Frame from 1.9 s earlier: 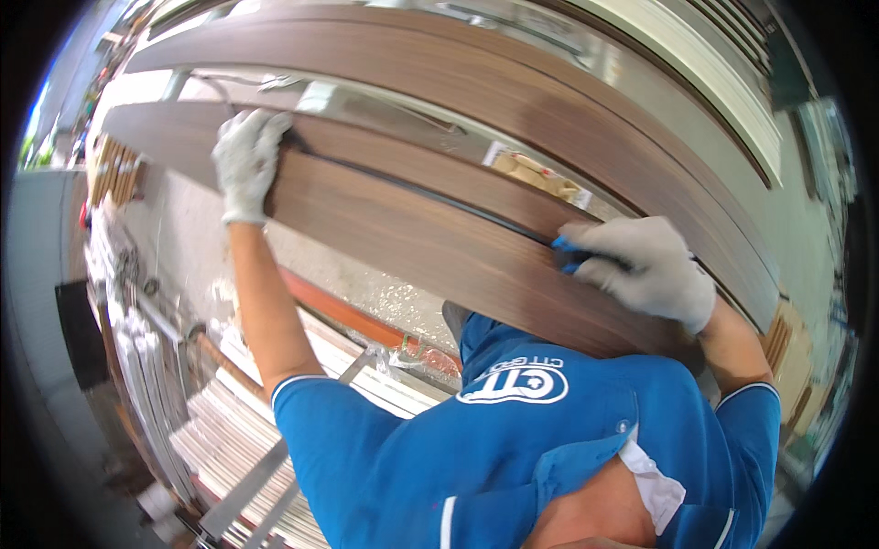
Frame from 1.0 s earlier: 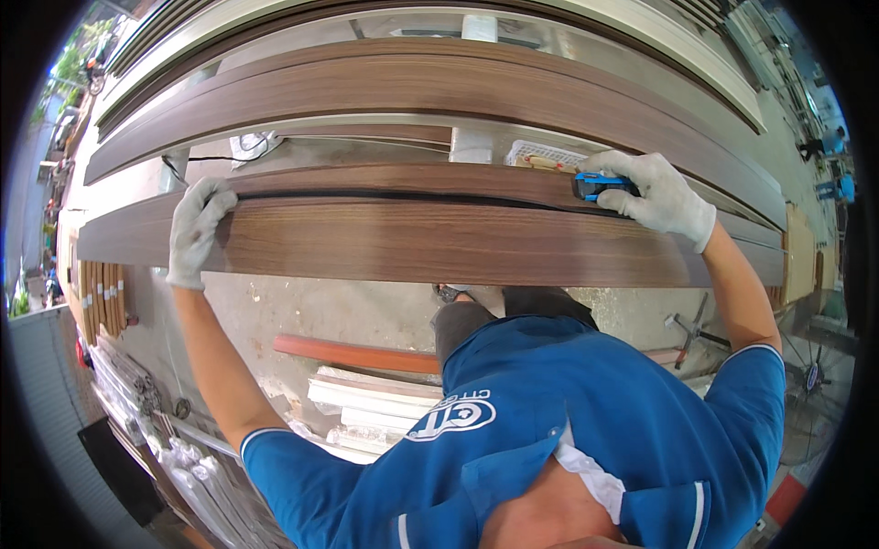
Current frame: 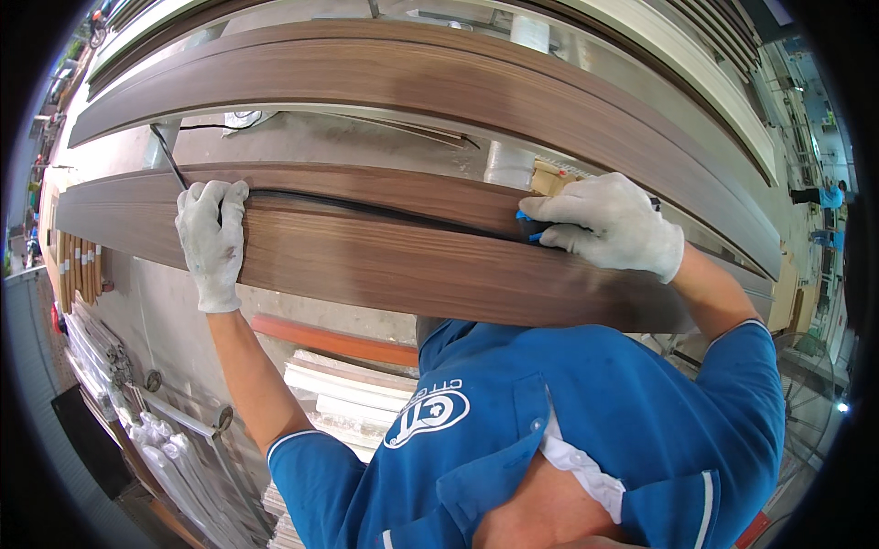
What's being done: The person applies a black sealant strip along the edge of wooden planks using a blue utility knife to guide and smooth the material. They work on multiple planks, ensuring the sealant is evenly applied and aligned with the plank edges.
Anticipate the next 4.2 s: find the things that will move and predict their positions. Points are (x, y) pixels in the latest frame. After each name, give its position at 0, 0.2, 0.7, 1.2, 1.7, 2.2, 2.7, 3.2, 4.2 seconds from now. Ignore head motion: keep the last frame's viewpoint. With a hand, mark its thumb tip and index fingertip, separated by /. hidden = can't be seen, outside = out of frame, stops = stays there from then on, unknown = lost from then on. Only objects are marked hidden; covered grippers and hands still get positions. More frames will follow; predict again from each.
blue and black utility knife: (547, 226) (489, 213) (319, 192) (339, 192) (377, 200) (261, 190) (162, 189) (173, 184) (226, 154)
long black rubber sealant strip: (350, 205) (330, 201) (274, 189) (225, 179) (230, 188) (199, 184) (160, 183) (160, 181) (209, 189)
left hand: (240, 187)/(234, 198) (240, 186)/(235, 197) (244, 183)/(236, 198) (147, 172)/(149, 170) (137, 176)/(138, 177) (141, 174)/(142, 176) (142, 175)/(143, 174) (114, 186)/(114, 185) (99, 186)/(99, 188)
right hand: (548, 240)/(528, 212) (497, 232)/(474, 203) (328, 201)/(321, 185) (335, 208)/(322, 179) (375, 213)/(360, 185) (266, 201)/(254, 177) (164, 195)/(166, 182) (169, 196)/(172, 176) (222, 167)/(223, 136)

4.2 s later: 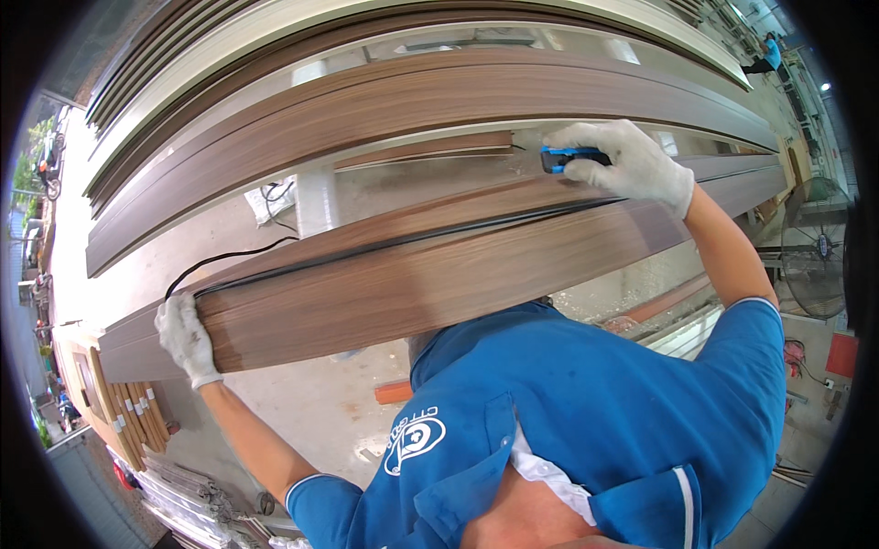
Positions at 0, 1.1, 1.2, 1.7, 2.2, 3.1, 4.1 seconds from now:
blue and black utility knife: (577, 158) (440, 226) (439, 221) (442, 218) (478, 146) (649, 177) (596, 187)
long black rubber sealant strip: (371, 248) (285, 281) (283, 288) (278, 263) (360, 256) (416, 273) (396, 282)
left hand: (186, 296)/(184, 301) (190, 309)/(189, 309) (199, 324)/(194, 311) (193, 293)/(194, 288) (196, 300)/(197, 306) (174, 312)/(173, 318) (173, 307)/(175, 319)
right hand: (570, 171)/(550, 143) (445, 241)/(434, 227) (442, 237)/(433, 224) (436, 236)/(437, 222) (476, 169)/(467, 147) (647, 189)/(637, 169) (602, 198)/(587, 178)

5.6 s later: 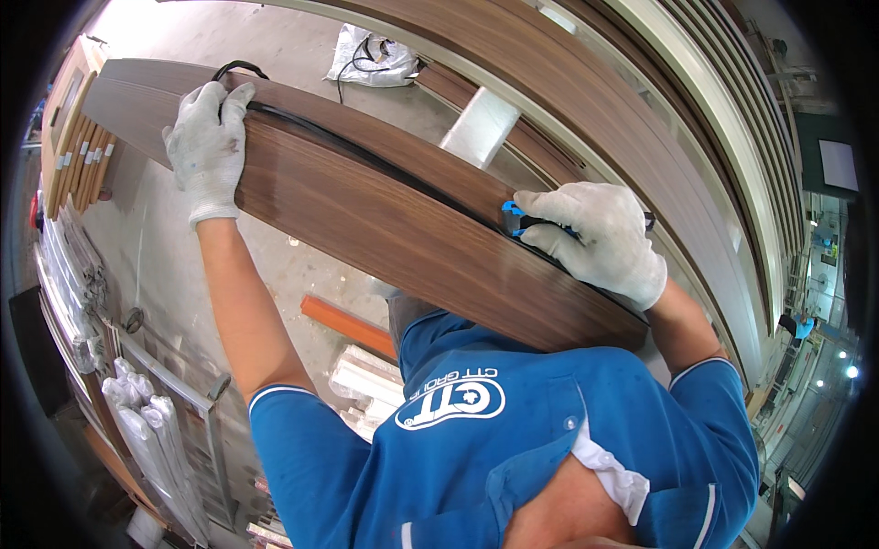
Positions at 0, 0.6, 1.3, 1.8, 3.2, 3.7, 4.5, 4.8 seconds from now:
blue and black utility knife: (533, 224) (435, 154) (363, 118) (367, 130) (344, 110) (314, 125) (293, 98) (296, 93)
long black rubber sealant strip: (378, 163) (340, 129) (290, 121) (296, 127) (271, 125) (267, 124) (228, 109) (202, 108)
left hand: (243, 87)/(223, 100) (255, 85)/(237, 96) (241, 105)/(228, 101) (242, 95)/(239, 86) (245, 117)/(242, 110) (245, 119)/(243, 111) (124, 69)/(122, 64) (92, 91)/(95, 82)
right hand: (523, 237)/(519, 205) (421, 170)/(414, 144) (347, 131)/(344, 107) (362, 146)/(362, 119) (335, 132)/(336, 95) (322, 143)/(315, 107) (286, 115)/(293, 81) (290, 107)/(300, 72)

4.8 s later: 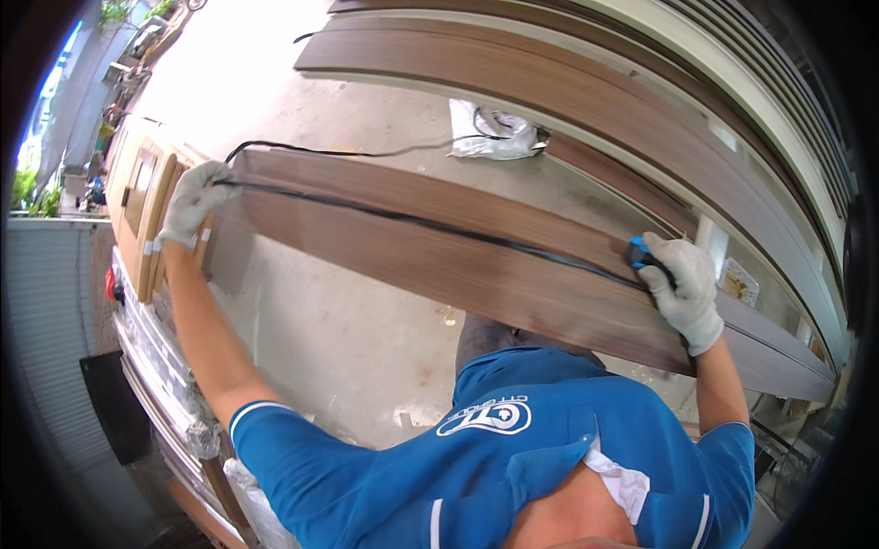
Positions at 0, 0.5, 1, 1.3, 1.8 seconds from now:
blue and black utility knife: (648, 258) (686, 244) (703, 246) (705, 247) (708, 253)
long black rubber sealant strip: (419, 221) (342, 174) (331, 176) (332, 180) (345, 190)
left hand: (232, 191)/(232, 178) (219, 158)/(221, 148) (230, 162)/(237, 165) (229, 162)/(234, 170) (233, 164)/(241, 168)
right hand: (641, 269)/(648, 239) (682, 247)/(695, 225) (699, 245)/(714, 230) (702, 245)/(717, 232) (705, 249)/(721, 235)

